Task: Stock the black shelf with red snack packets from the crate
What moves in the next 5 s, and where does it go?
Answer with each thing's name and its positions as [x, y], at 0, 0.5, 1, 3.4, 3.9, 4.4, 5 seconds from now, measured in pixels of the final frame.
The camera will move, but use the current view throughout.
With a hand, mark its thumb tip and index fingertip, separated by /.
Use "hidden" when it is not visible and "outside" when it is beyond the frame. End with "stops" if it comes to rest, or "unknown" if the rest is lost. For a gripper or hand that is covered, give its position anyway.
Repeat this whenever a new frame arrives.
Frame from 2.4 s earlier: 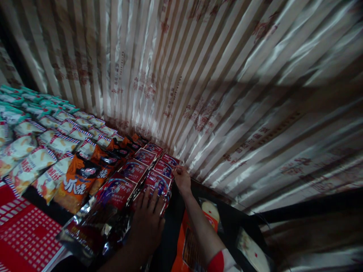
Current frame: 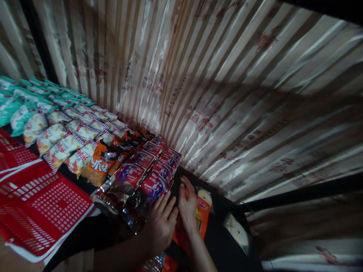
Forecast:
orange snack packet: [197, 215] [197, 215] [197, 215] [193, 223] [193, 232] [193, 232] [194, 241]
left hand: [175, 221]/[180, 208] outside outside outside unknown
right hand: [183, 185]/[181, 179] [189, 255]/[187, 240] [192, 260]/[189, 248] [201, 238]/[201, 232] [203, 242]/[201, 236] [207, 250]/[207, 237] outside/[211, 262]

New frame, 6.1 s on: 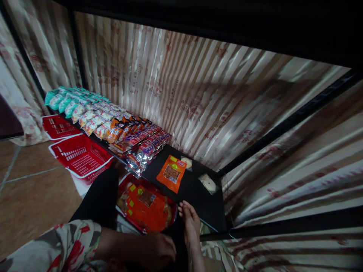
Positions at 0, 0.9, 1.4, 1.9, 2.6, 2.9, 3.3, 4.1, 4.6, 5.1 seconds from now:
orange snack packet: [171, 174] [172, 172] [174, 174] [170, 171] [167, 166] [167, 168] [166, 168] [172, 155] [182, 157] [180, 154]
round white cake in clear wrapper: [186, 163] [186, 163] [186, 163] [186, 163] [186, 163] [186, 163] [186, 163] [186, 163] [199, 168] [200, 168]
left hand: [173, 267]/[178, 270] [173, 195]/[172, 180] [171, 192]/[171, 179] [164, 184]/[170, 178] [161, 170]/[163, 172] [161, 169]/[164, 170] [162, 170]/[164, 171] [167, 159]/[168, 157] [175, 161]/[178, 159] [173, 158]/[175, 156]
right hand: [184, 204]/[184, 202] [181, 182]/[183, 180] [175, 182]/[174, 181] [169, 175]/[171, 173] [169, 176]/[173, 174] [170, 174]/[173, 175] [171, 173]/[176, 173] [176, 160]/[178, 158] [186, 162]/[188, 162] [182, 161]/[185, 159]

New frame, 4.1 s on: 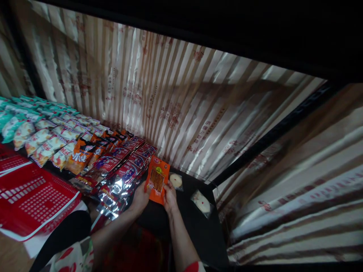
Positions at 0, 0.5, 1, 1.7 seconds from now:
orange snack packet: [157, 180] [169, 179] [166, 175] [163, 168]
round white cake in clear wrapper: [176, 181] [189, 187] stops
left hand: [151, 187]/[153, 183] [162, 186]/[165, 182] [159, 180]/[161, 177] [156, 177]/[155, 170]
right hand: [163, 184]/[165, 180] [175, 183]/[177, 181] [169, 182]/[174, 178] [168, 175]/[171, 171]

